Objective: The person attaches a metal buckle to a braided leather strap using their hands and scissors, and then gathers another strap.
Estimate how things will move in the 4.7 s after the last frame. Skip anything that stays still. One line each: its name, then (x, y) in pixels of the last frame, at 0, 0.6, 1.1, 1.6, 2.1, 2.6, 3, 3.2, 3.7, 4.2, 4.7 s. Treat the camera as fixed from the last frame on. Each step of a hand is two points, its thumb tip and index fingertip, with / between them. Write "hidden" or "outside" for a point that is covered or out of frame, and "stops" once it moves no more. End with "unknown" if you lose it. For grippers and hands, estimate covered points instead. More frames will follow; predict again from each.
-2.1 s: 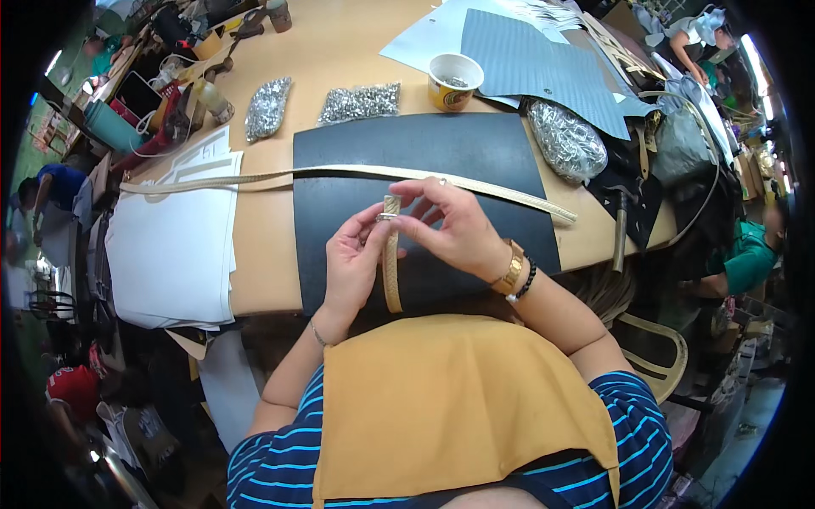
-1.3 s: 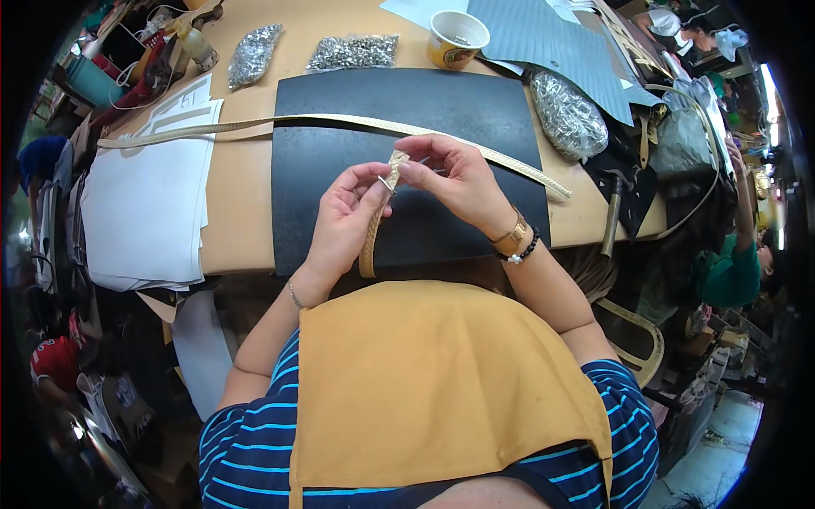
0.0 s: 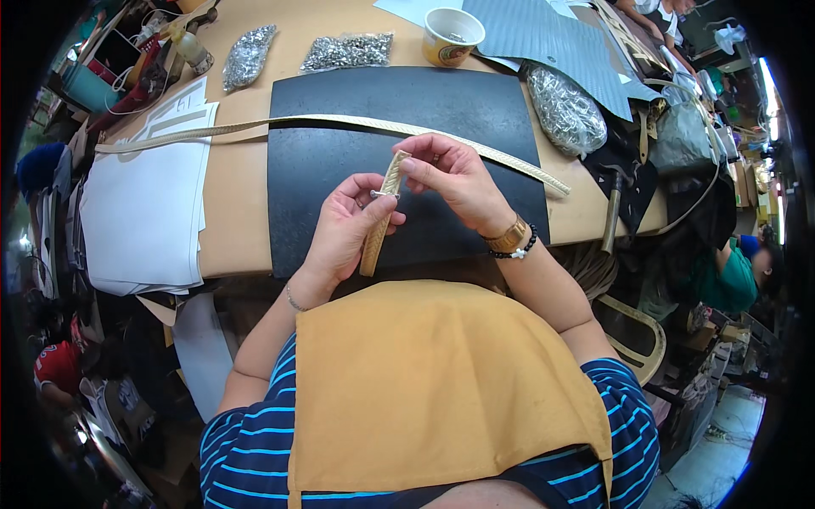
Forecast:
braided tan leather strap: (374, 239) (378, 240) (380, 240) (377, 243) (373, 240) (386, 232) (388, 230) (382, 232) (389, 228) (402, 216) (402, 219)
small metal buckle: (385, 195) (394, 188) (390, 186) (392, 191) (380, 179) (386, 165) (385, 159) (383, 161) (389, 168) (395, 138) (396, 140)
left hand: (389, 200)/(386, 180) (392, 196)/(389, 163) (386, 194)/(386, 163) (390, 198)/(388, 169) (379, 186)/(363, 171) (384, 176)/(385, 176) (388, 174)/(381, 153) (385, 177)/(376, 155) (381, 163)/(372, 160) (394, 160)/(405, 148) (387, 161)/(400, 149)
right hand: (406, 163)/(396, 153) (413, 171)/(413, 160) (416, 184)/(408, 174) (404, 184)/(399, 174) (396, 193)/(387, 176) (398, 166)/(404, 158) (392, 150)/(390, 141) (396, 172)/(391, 157) (400, 178)/(401, 165) (423, 145)/(420, 131) (420, 167)/(406, 152)

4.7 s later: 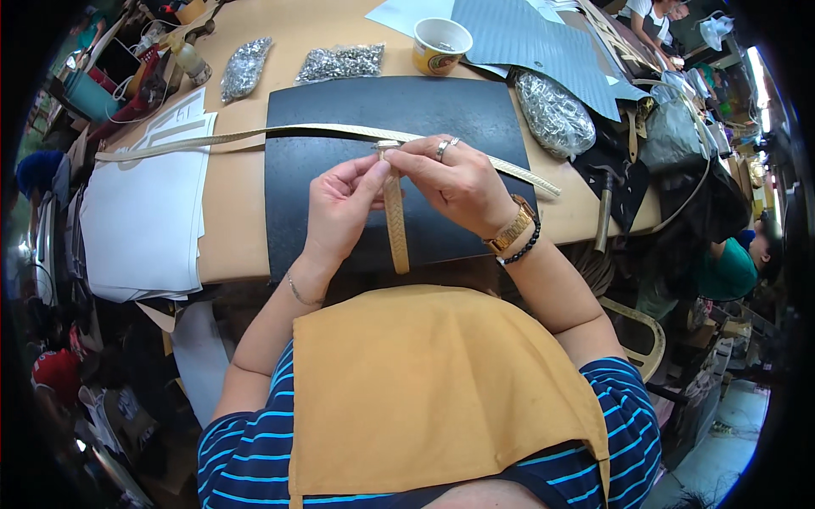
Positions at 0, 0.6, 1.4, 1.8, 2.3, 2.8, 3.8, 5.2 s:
small metal buckle: (387, 146) (383, 149) (381, 151) (379, 145) (378, 144) (392, 151) (412, 168) (415, 171)
small plastic bag of silver rivet caps: (244, 69) (244, 69) (244, 69) (244, 69) (244, 69) (244, 69) (267, 65) (286, 60)
left hand: (379, 166)/(391, 155) (374, 166)/(388, 162) (377, 167)/(385, 170) (373, 155)/(381, 155) (377, 150)/(380, 154) (391, 159)/(390, 161) (408, 179)/(404, 179) (410, 184)/(405, 183)
right hand: (410, 171)/(396, 157) (396, 157)/(393, 142) (393, 152)/(396, 140) (387, 151)/(401, 139) (356, 61)/(355, 56) (333, 48)/(340, 47) (284, 60)/(279, 66) (289, 37)/(291, 29)

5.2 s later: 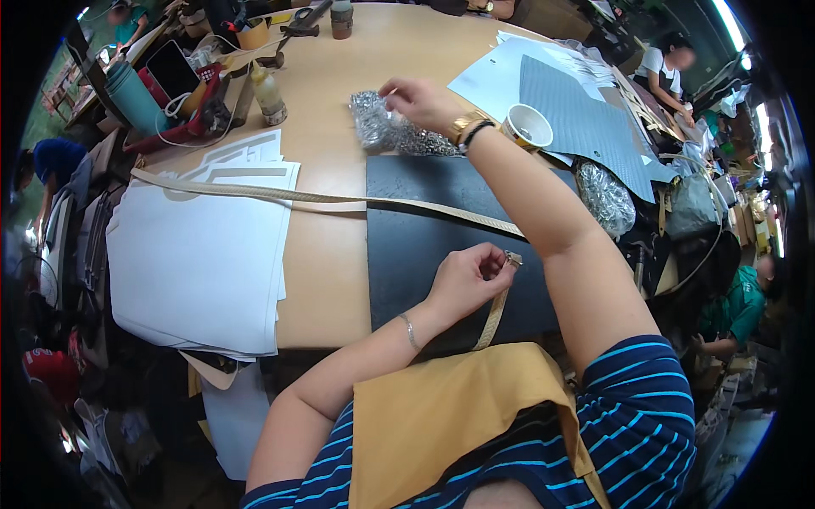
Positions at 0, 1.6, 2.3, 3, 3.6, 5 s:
braided tan leather strap: (494, 312) (371, 241) (372, 241) (372, 244) (341, 253) (375, 255)
small metal buckle: (513, 258) (351, 117) (365, 122) (366, 119) hidden (355, 139)
left hand: (510, 270)/(502, 267) (356, 124)/(354, 123) (366, 130)/(362, 128) (365, 128)/(360, 127) (354, 129)/(352, 129) (373, 131)/(362, 133)
right hand: (387, 100)/(384, 90) (394, 136)/(398, 130) (404, 134)/(409, 129) (409, 139)/(413, 133) (633, 208)/(637, 205) (388, 131)/(393, 127)

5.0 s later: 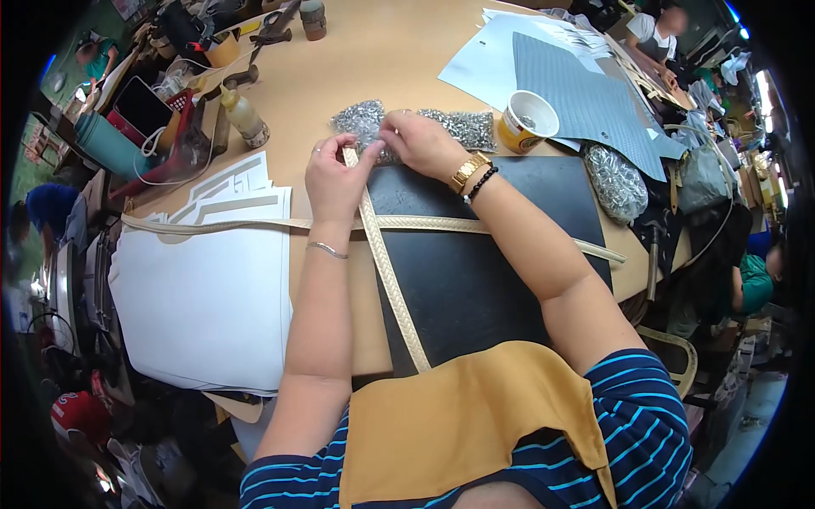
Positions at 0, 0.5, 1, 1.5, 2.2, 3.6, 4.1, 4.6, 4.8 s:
right hand: (383, 137)/(388, 132) (375, 142)/(383, 138) (372, 135)/(371, 124) (371, 137)/(376, 133) (377, 141)/(377, 129) (392, 150)/(394, 146) (374, 140)/(384, 136) (372, 116)/(372, 110) (371, 141)/(377, 128)

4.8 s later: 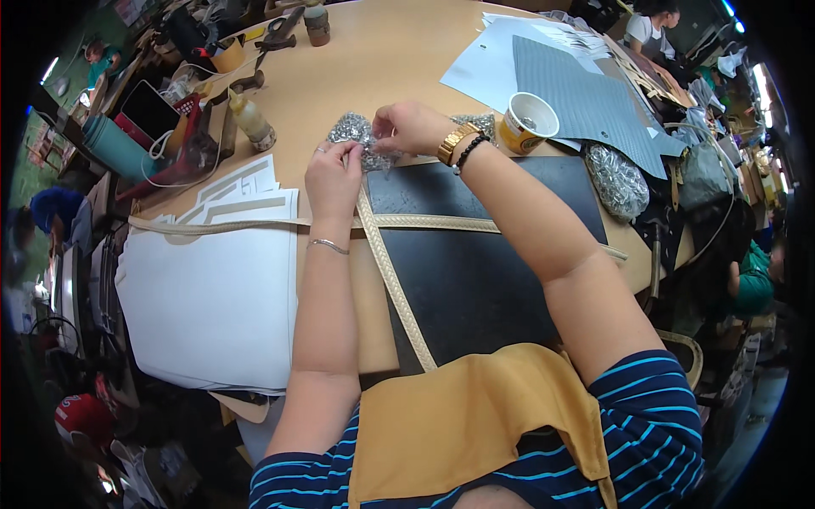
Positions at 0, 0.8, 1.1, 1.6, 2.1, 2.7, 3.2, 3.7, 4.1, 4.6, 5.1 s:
right hand: (377, 143)/(382, 132) (371, 136)/(375, 130) (375, 138)/(380, 133) (368, 135)/(370, 127) (371, 139)/(372, 133) (367, 134)/(369, 125) (365, 141)/(364, 130) (366, 135)/(365, 128) (364, 135)/(363, 123) (382, 143)/(380, 125) (579, 177)/(585, 167)

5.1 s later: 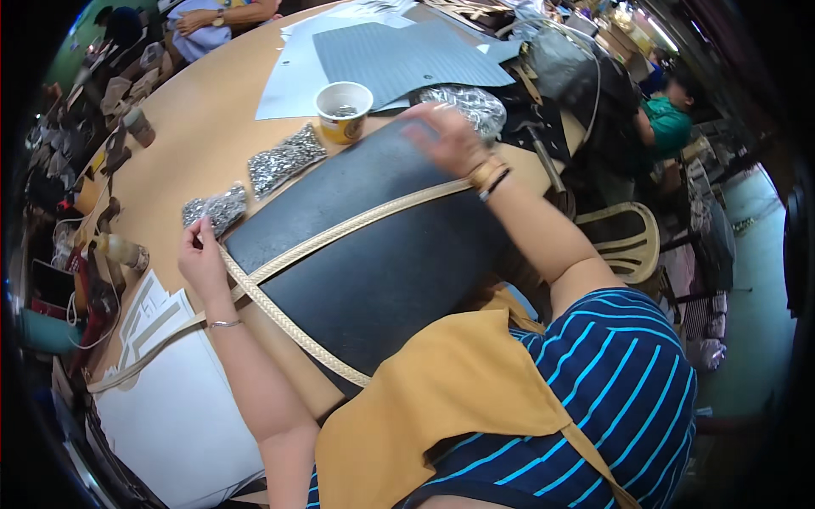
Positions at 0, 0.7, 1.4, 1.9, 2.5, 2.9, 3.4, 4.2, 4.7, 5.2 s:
braided tan leather strap: (280, 318) (263, 331) (248, 340) (281, 327) (313, 314) (324, 330) (327, 333) (297, 318) (298, 315) (295, 312)
large dark scissors: (94, 295) (94, 295) (94, 295) (94, 295) (94, 295) (93, 293) (79, 289) (347, 249) (348, 257) (325, 285)
large plastic bag of metal buckles: (469, 109) (455, 115) (447, 113) (458, 112) stops
right hand: (409, 133)/(410, 121) (483, 128)/(501, 120) (475, 149)/(483, 133) (405, 133)/(410, 129) (93, 305)/(103, 304) (100, 315)/(108, 310) (81, 302)/(88, 312) (397, 269)/(389, 235) (392, 232)/(366, 261) (349, 308)/(345, 308)

